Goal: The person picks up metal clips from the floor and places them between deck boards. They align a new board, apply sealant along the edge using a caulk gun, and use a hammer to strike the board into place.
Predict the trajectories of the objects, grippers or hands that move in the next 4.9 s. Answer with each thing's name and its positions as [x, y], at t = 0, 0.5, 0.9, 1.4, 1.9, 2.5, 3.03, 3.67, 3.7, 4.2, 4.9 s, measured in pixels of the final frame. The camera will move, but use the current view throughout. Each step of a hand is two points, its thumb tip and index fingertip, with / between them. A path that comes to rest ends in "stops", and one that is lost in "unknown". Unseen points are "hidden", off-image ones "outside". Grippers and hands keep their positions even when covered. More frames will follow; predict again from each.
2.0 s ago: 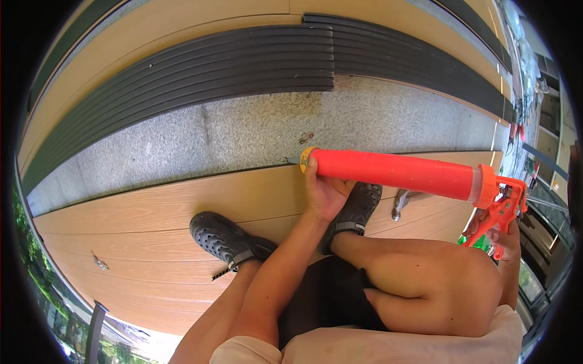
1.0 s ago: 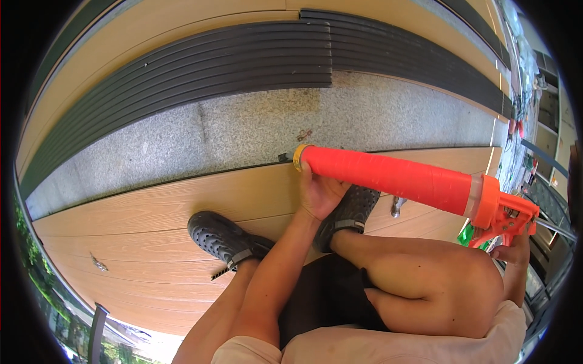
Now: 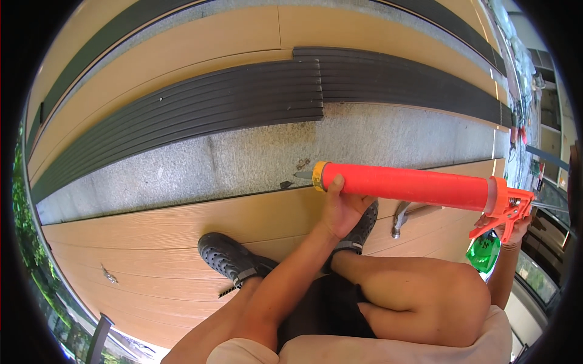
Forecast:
red caulk gun: [424, 187] [400, 166] [381, 153] [406, 67] [397, 69] [400, 72] [402, 72] [405, 77] [406, 78] [409, 82] [409, 82]
small metal deck clip: [302, 164] [302, 164] [302, 164] [302, 164] [302, 164] [302, 164] [302, 164] [287, 183] stops
left hand: [336, 174]/[363, 167] [344, 162]/[353, 158] [353, 140]/[348, 140] [313, 155]/[310, 147] [298, 167]/[294, 160] [289, 164]/[288, 162] [275, 173]/[275, 173] [273, 181]/[271, 182] stops
right hand: [524, 217]/[504, 204] [463, 184]/[459, 180] [402, 164]/[404, 140] [422, 89]/[419, 66] [410, 86]/[410, 63] [409, 84]/[417, 64] [412, 86]/[422, 64] [411, 89]/[421, 68] [413, 90]/[422, 71] [341, 150]/[339, 144] [292, 182]/[293, 180]

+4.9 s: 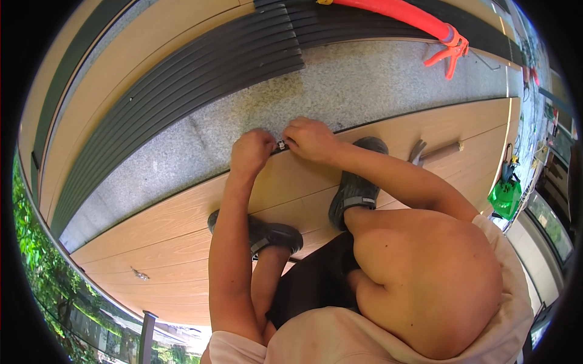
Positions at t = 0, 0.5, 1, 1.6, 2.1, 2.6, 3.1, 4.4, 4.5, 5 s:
claw hammer with wooden handle: [435, 155] [435, 155] [435, 155] [431, 152] [434, 153] [456, 150] [434, 125] [299, 110] [303, 111] [294, 109]
left hand: [272, 144]/[272, 143] [272, 143]/[272, 144] [271, 143]/[268, 142] [218, 150]/[217, 154] [215, 157]/[212, 154] [212, 156]/[210, 153] [210, 157]/[209, 153] [219, 158]/[213, 140] unknown
right hand: [289, 141]/[290, 139] [289, 141]/[291, 140] [295, 139]/[296, 137] [436, 155]/[431, 141] [430, 163]/[426, 157] [451, 155]/[453, 148] [421, 139]/[418, 122] [306, 115]/[304, 108] stops

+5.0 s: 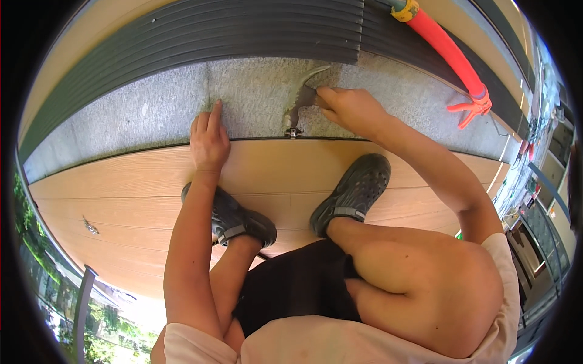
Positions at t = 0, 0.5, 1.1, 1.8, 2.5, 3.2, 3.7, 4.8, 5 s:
claw hammer with wooden handle: [341, 102] [338, 106] [345, 105] [335, 104] [344, 111] [376, 103] [419, 110] stops
left hand: [217, 124]/[219, 102] [217, 125]/[219, 102] [217, 124]/[219, 103] [217, 125]/[219, 104] [216, 125]/[220, 103] [213, 127]/[218, 104] [201, 117]/[202, 101] [171, 109]/[175, 98] [186, 114]/[190, 104]
right hand: [325, 111]/[326, 103] [321, 111]/[318, 103] [332, 117]/[331, 107] [319, 114]/[316, 105] [331, 118]/[330, 109] [361, 109]/[365, 100] [429, 135]/[432, 131] [363, 202]/[383, 197] [369, 202]/[389, 199]

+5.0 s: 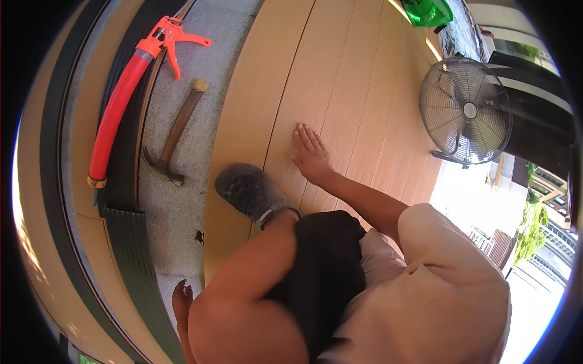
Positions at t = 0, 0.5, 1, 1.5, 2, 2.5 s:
red caulk gun: [118, 100] [118, 100] [118, 100] [118, 100] [118, 100] [115, 119]
left hand: [189, 286]/[185, 279] [194, 304]/[190, 302] [205, 305]/[196, 299] [209, 290]/[193, 282] [206, 279]/[189, 275] [206, 277]/[196, 273]
right hand: [293, 158]/[297, 133] [269, 116]/[267, 96] [201, 116]/[180, 111] [195, 121]/[174, 121] [183, 111]/[177, 111] [133, 88]/[106, 94]

